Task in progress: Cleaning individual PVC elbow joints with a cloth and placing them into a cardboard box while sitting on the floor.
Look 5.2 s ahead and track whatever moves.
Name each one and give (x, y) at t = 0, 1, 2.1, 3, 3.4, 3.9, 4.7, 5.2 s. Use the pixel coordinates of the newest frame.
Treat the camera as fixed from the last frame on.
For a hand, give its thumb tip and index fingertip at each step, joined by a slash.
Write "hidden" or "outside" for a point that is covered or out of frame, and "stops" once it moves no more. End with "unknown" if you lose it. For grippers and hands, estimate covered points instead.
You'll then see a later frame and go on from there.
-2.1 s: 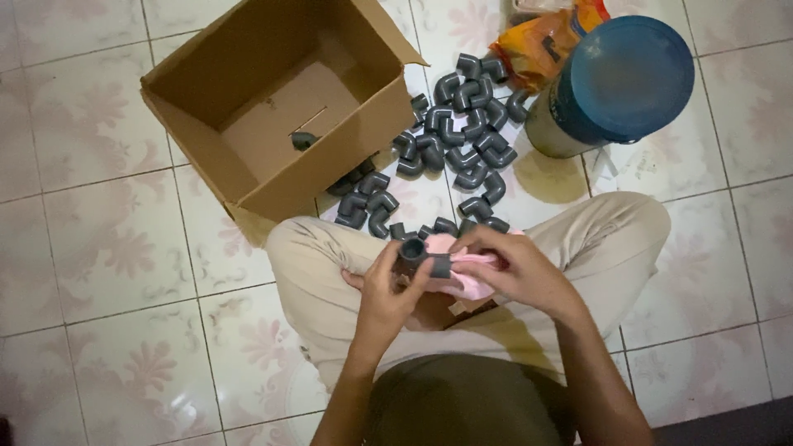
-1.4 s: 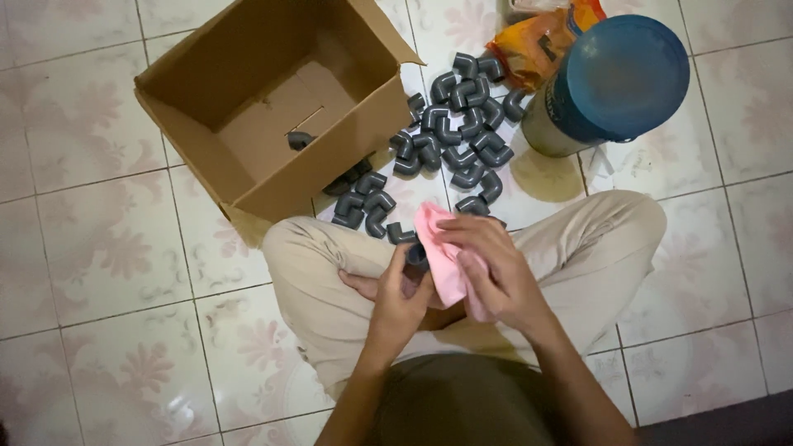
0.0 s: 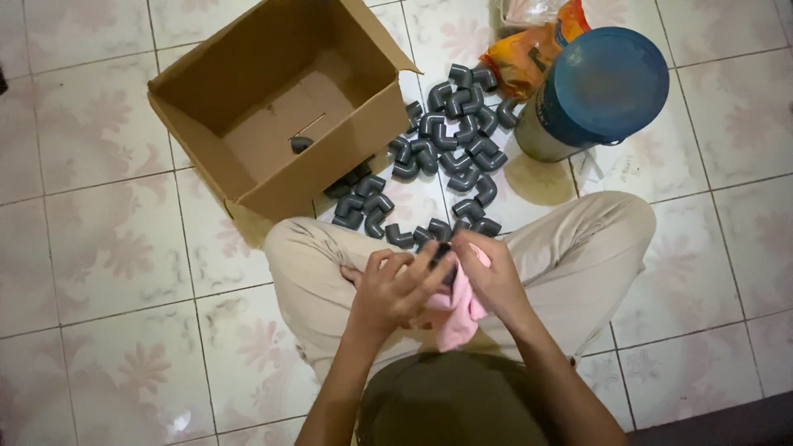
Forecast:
pink cloth: (458, 307) (445, 307) (447, 294) (449, 304) (429, 275) (435, 270) (465, 277) (450, 262)
gray PVC elbow joint: (442, 263) (434, 260) (427, 263) (434, 271) (389, 247) (418, 277) (430, 275) (418, 273)
left hand: (438, 282)/(455, 257) (443, 286)/(420, 244) (436, 273)/(433, 246) (425, 283)/(442, 241) (379, 246)/(393, 234) (414, 258)/(428, 252) (455, 280)/(435, 255) (446, 274)/(438, 257)
right hand: (457, 247)/(446, 261) (436, 221)/(438, 245) (454, 241)/(446, 256) (452, 227)/(440, 252) (435, 261)/(431, 262) (425, 260)/(419, 240) (445, 227)/(459, 217) (455, 228)/(458, 216)

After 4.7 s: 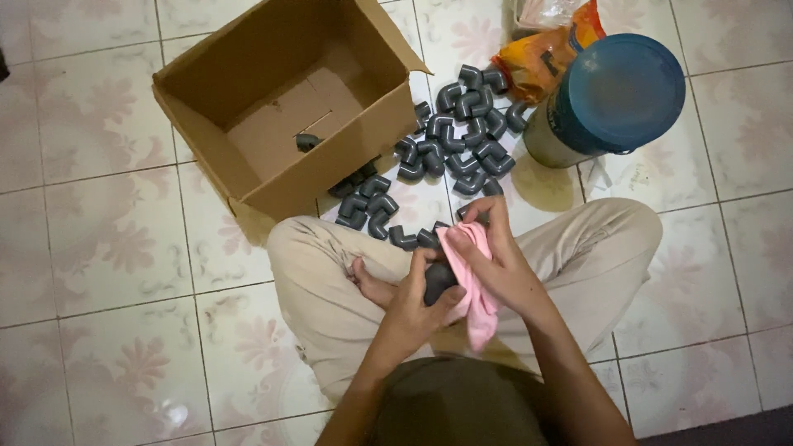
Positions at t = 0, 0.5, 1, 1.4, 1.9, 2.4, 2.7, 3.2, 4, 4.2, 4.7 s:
pink cloth: (473, 285) (459, 270) (452, 298) (458, 273) (455, 292) (457, 312) (455, 303) (451, 324) (454, 266) (464, 280) (461, 260)
gray PVC elbow joint: (437, 281) (426, 280) (428, 277) (420, 289) (431, 283) (441, 282) (432, 274) (433, 275) (427, 275) (435, 272) (413, 254)
left hand: (464, 288)/(443, 261) (454, 282)/(446, 264) (464, 287)/(438, 277) (406, 257)/(427, 269) (422, 276)/(441, 283) (449, 336)/(448, 263) (464, 292)/(438, 262) (441, 312)/(431, 243) (417, 261)/(429, 257) (429, 273)/(439, 253) (416, 266)/(402, 243)
right hand: (454, 233)/(469, 223) (465, 235)/(468, 224) (451, 267)/(443, 261) (440, 302)/(438, 272) (449, 296)/(446, 267) (457, 298)/(447, 271) (452, 302)/(455, 280) (451, 311)/(454, 291) (459, 280)/(444, 256) (461, 282)/(451, 261) (487, 256)/(471, 237)

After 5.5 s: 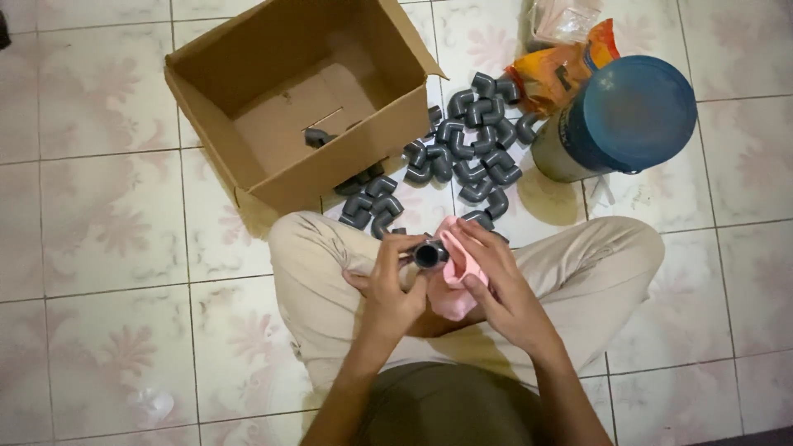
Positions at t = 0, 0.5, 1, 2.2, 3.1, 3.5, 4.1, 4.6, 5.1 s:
pink cloth: (456, 273) (470, 262) (482, 286) (487, 283) (484, 293) (471, 277) (466, 281) (491, 277) (469, 286)
gray PVC elbow joint: (430, 255) (443, 270) (482, 288) (470, 290) (462, 298) (429, 256) (445, 276) (425, 263) (437, 275)
left hand: (429, 268)/(423, 244) (456, 279)/(439, 266) (476, 297)/(489, 272) (487, 315)/(468, 273) (452, 278)/(476, 263) (409, 249)/(429, 257) (439, 278)/(445, 267) (408, 252)/(425, 264) (422, 265)/(442, 264)
right hand: (467, 274)/(451, 235) (468, 272)/(461, 239) (488, 254)/(469, 260) (497, 258)/(497, 291) (481, 260)/(486, 292) (491, 243)/(487, 244) (451, 281)/(457, 260) (498, 262)/(495, 221) (457, 290)/(460, 261)

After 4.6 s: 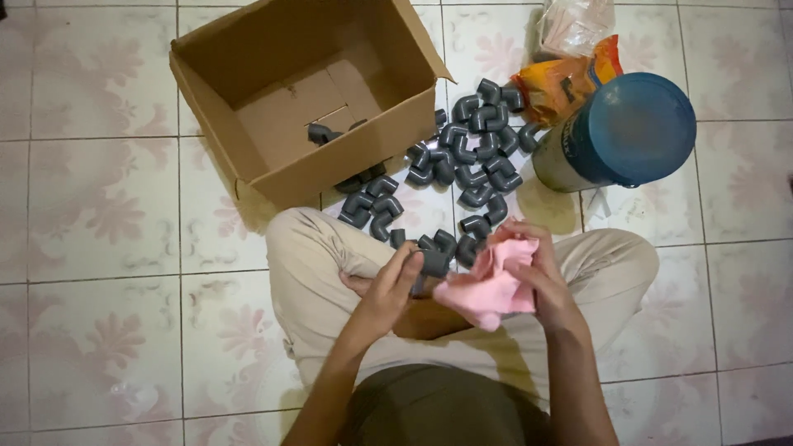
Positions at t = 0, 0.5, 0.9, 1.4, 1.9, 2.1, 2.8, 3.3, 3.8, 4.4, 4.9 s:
pink cloth: (493, 282) (470, 290) (472, 308) (498, 371) (457, 316) (463, 325) (483, 248) (456, 246) (466, 251) (462, 258) (469, 274)
gray PVC elbow joint: (429, 265) (439, 278) (447, 284) (460, 303) (436, 291) (443, 285) (401, 263) (415, 264) (409, 259) (448, 281) (415, 266)
left hand: (413, 253)/(427, 266) (426, 267)/(444, 267) (454, 286)/(442, 276) (485, 325)/(460, 293) (434, 285)/(437, 261) (459, 329)/(450, 265) (411, 266)/(403, 248) (427, 268)/(412, 260) (422, 260)/(408, 254) (457, 291)/(444, 270) (427, 269)/(416, 255)
right hand: (502, 267)/(500, 227) (458, 294)/(462, 264) (460, 293)/(468, 273) (473, 315)/(449, 286) (464, 309)/(458, 290) (474, 291)/(470, 277) (520, 228)/(526, 209) (460, 269)/(477, 239) (476, 282)/(455, 267) (455, 287)/(463, 273) (464, 293)/(449, 287)

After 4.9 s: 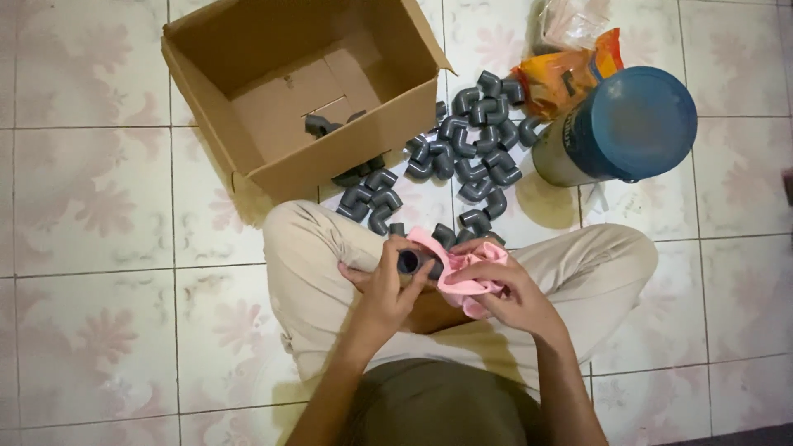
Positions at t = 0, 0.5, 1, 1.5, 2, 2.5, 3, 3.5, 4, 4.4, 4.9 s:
pink cloth: (468, 273) (459, 274) (450, 262) (455, 305) (453, 250) (423, 268) (424, 259) stops
gray PVC elbow joint: (416, 264) (434, 282) (420, 264) (418, 262) (399, 247) (397, 236) (402, 239) (402, 216) (311, 102) (308, 101) (310, 83)
left hand: (429, 267)/(418, 252) (445, 286)/(431, 269) (433, 255)/(417, 259) (428, 264)/(415, 250) (408, 248)/(402, 237) (404, 241)/(396, 209) (404, 247)/(403, 216) (395, 234)/(391, 201) (288, 112)/(290, 94) (295, 113)/(296, 110) (284, 120)/(288, 111)
right hand: (465, 291)/(450, 285) (463, 306)/(463, 314) (453, 286)/(454, 280) (480, 280)/(459, 283) (463, 242)/(462, 221) (440, 257)/(432, 232) (409, 259)/(407, 222) (389, 236)/(399, 200) (305, 121)/(306, 93) (299, 114)/(302, 96) (311, 92)/(300, 70)

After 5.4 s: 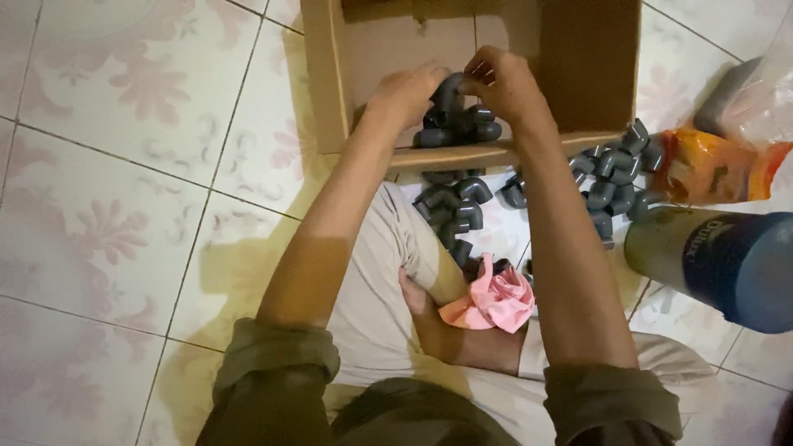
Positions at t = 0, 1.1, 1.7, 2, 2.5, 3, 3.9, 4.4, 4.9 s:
pink cloth: (493, 299) (493, 299) (493, 299) (493, 299) (493, 299) (493, 299) (475, 345) (492, 340) (561, 391)
gray PVC elbow joint: (450, 92) (439, 112) stops
gray PVC elbow joint: (581, 286) (581, 286) (581, 286) (581, 286) (561, 289) (524, 289) (496, 281) (482, 291) (540, 383)
left hand: (423, 101)/(443, 76) (439, 82)/(459, 64) (501, 289)/(508, 277) (511, 301)/(518, 285) (514, 303)/(516, 287) (515, 305)/(515, 287) (496, 264)/(501, 254) (477, 292)/(477, 268) (526, 387)/(527, 349)
right hand: (464, 90)/(469, 73) (497, 93)/(492, 78) (518, 309)/(518, 294) (535, 293)/(535, 280) (525, 293)/(556, 277) (508, 295)/(527, 273) (484, 352)/(496, 330) (527, 367)/(529, 360) outside/(630, 387)

